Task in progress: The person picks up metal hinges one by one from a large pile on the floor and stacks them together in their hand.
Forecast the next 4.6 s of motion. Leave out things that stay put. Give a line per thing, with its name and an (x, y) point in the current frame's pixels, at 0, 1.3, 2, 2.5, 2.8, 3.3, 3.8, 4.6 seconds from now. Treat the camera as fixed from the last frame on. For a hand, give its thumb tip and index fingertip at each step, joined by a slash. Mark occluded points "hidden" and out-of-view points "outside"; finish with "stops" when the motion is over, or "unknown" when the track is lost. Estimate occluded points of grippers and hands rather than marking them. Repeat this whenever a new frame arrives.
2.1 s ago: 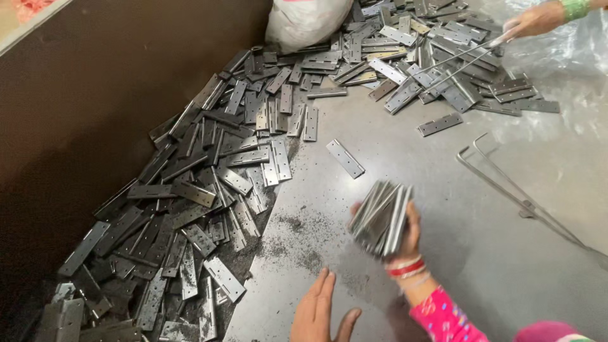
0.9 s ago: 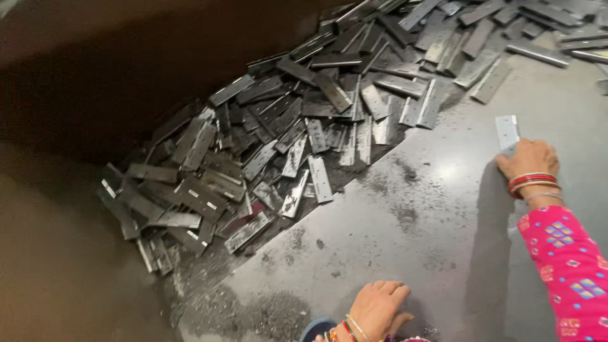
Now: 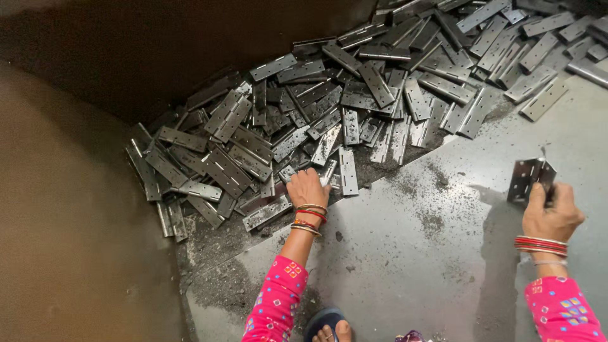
steel hinge: (531, 181) (468, 229) hidden hidden hidden hidden hidden hidden
steel hinge: (323, 178) (350, 201) hidden hidden hidden hidden hidden hidden
stack of metal hinges: hidden hidden (408, 246) (421, 243) (419, 246) (436, 236) (424, 249) (401, 256)
steel hinge: (349, 171) (349, 171) (349, 171) (352, 165) (352, 167) (366, 195) (353, 210) hidden
left hand: (330, 185)/(313, 175) (347, 211)/(341, 206) (367, 196)/(361, 190) (358, 169)/(343, 161) (351, 160)/(342, 149) (359, 199)/(359, 190) (349, 209)/(347, 201) (259, 224)/(252, 212)
right hand: (547, 185)/(553, 188) (474, 225)/(477, 212) (403, 237)/(400, 228) (417, 234)/(416, 228) (415, 236)/(415, 229) (432, 229)/(431, 221) (425, 236)/(420, 229) (391, 247)/(386, 237)

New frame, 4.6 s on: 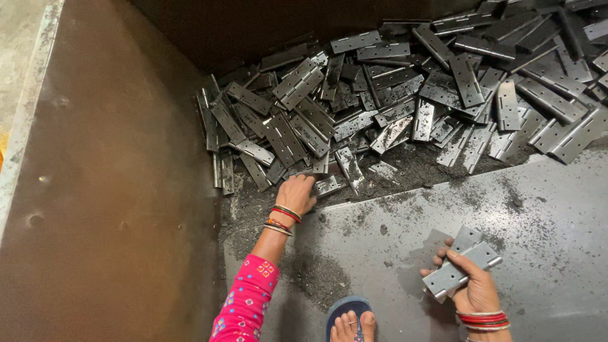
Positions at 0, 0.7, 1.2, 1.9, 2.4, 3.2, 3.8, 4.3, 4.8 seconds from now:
stack of metal hinges: (462, 266) (457, 264) (459, 267) (450, 272) (443, 270) stops
steel hinge: (317, 188) (324, 204) (330, 205) hidden hidden hidden hidden hidden hidden
left hand: (315, 195)/(312, 182) (318, 204)/(315, 196) (321, 195)/(329, 192) (323, 204)/(322, 202) (320, 197)/(315, 194) (337, 199)/(337, 188) (324, 195)/(319, 184) (326, 195)/(312, 188) (332, 193)/(315, 180)
right hand: (452, 254)/(447, 241) (448, 253)/(445, 241) (450, 254)/(445, 241) (439, 262)/(433, 250) (432, 261)/(426, 249) (433, 257)/(429, 245) (431, 259)/(427, 247) stops

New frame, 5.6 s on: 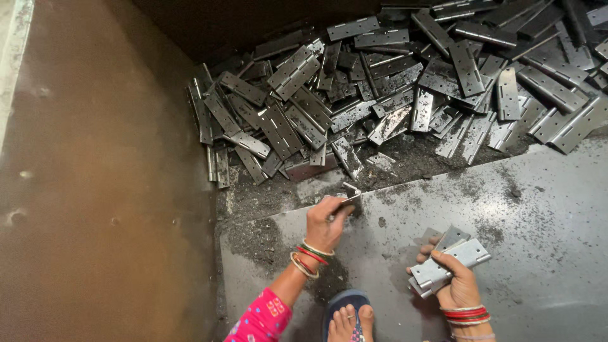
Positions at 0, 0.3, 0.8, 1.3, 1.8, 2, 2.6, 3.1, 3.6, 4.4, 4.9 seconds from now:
stack of metal hinges: (448, 263) (452, 263) (436, 264) (439, 262) (438, 259) (439, 258) (437, 258) (436, 258) (438, 259) (516, 252) (475, 255)
steel hinge: (348, 200) (358, 193) hidden hidden hidden hidden hidden hidden hidden hidden hidden
steel hinge: hidden hidden hidden hidden (326, 175) (320, 173) (317, 182) (315, 173) (302, 191) (419, 264) (327, 204)
left hand: (347, 207)/(346, 200) (358, 197)/(357, 192) (385, 205)/(386, 203) (344, 192)/(337, 185) (338, 184)/(336, 181) (324, 181)/(320, 177) (317, 189)/(315, 177) (313, 177)/(313, 171) (293, 195)/(290, 185) (417, 276)/(420, 253) (327, 213)/(324, 201)
right hand: (439, 255)/(435, 242) (440, 251)/(436, 238) (431, 259)/(428, 242) (432, 257)/(430, 239) (432, 251)/(430, 236) (433, 252)/(432, 237) (430, 252)/(429, 236) (429, 252)/(429, 236) (431, 253)/(429, 236) (517, 249)/(510, 231) (476, 250)/(470, 232)

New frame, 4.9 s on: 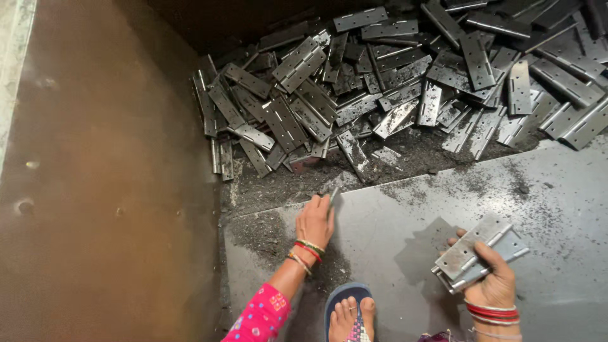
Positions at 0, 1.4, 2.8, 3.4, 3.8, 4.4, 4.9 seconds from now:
stack of metal hinges: (480, 253) (453, 255) outside outside (521, 259) (469, 250) (502, 233)
steel hinge: hidden (332, 157) (524, 286) (443, 195) (392, 183) (411, 216) (426, 189)
left hand: (331, 207)/(328, 195) (335, 170)/(332, 163) (506, 289)/(516, 288) (427, 200)/(431, 196) (392, 195)/(390, 187) (414, 210)/(417, 207) (461, 202)/(436, 199)
right hand: (481, 248)/(475, 229) (452, 253)/(436, 241) outside outside (525, 252)/(507, 233) (471, 247)/(459, 231) (485, 242)/(493, 213)

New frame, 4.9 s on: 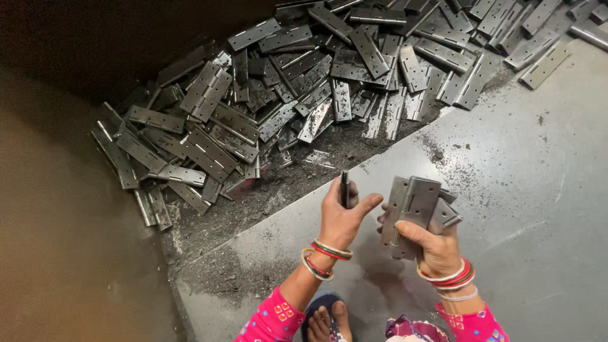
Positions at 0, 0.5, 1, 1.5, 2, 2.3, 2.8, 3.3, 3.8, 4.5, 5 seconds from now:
stack of metal hinges: (415, 215) (391, 207) (391, 215) (397, 216) (405, 211) (389, 201) (395, 195) (428, 194) outside hidden hidden
steel hinge: (345, 190) (366, 210) hidden hidden hidden hidden hidden hidden hidden hidden hidden
left hand: (376, 195)/(357, 196) (385, 210)/(382, 194) (387, 229)/(387, 189) (372, 223)/(386, 194) (392, 217)/(392, 185) (392, 211)/(391, 179) (394, 206)/(397, 170) (455, 213)/(418, 198) (422, 241)/(409, 215) (324, 178)/(325, 166) (317, 159)/(321, 154)
right hand: (403, 228)/(404, 198) (385, 222)/(389, 194) (402, 221)/(395, 194) (404, 217)/(400, 192) (403, 217)/(407, 192) (393, 215)/(390, 188) (399, 204)/(393, 177) (439, 207)/(419, 205) outside (456, 185)/(476, 166) (409, 199)/(421, 181)

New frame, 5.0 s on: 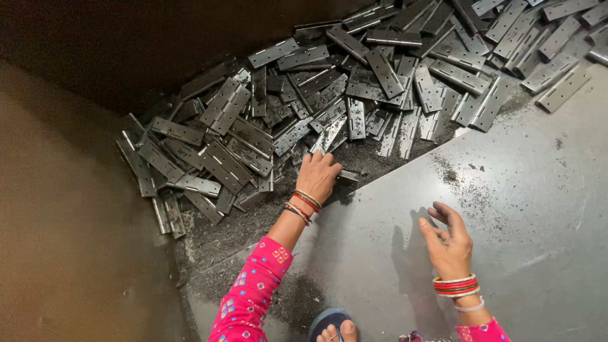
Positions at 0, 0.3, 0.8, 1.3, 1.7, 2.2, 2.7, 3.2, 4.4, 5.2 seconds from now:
dark steel hinge: (340, 175) (325, 164) (310, 212) (373, 237) (383, 241) (388, 242) (373, 239) (366, 245) (360, 251) (363, 253)
steel hinge: (225, 166) (225, 166) (225, 166) (225, 166) (218, 167) (220, 170) (352, 233) (307, 237) stops
steel hinge: hidden hidden hidden hidden hidden hidden (195, 182) (190, 180) (361, 266) (365, 266)
left hand: (332, 177)/(336, 173) (324, 170)/(320, 164) (310, 219)/(302, 215) (262, 164)/(234, 166) (232, 178)/(231, 170) (222, 194)/(206, 188) (325, 247)/(301, 203) (242, 173)/(199, 171) (285, 212)/(282, 206) (243, 199)/(239, 202)
right hand: (423, 222)/(436, 204) (420, 226)/(431, 207) (393, 232)/(402, 212) (377, 248)/(375, 228) (385, 249)/(381, 233) (390, 251)/(384, 235) (370, 229)/(365, 223) (357, 238)/(358, 235) (355, 248)/(358, 241) (359, 249)/(361, 243)

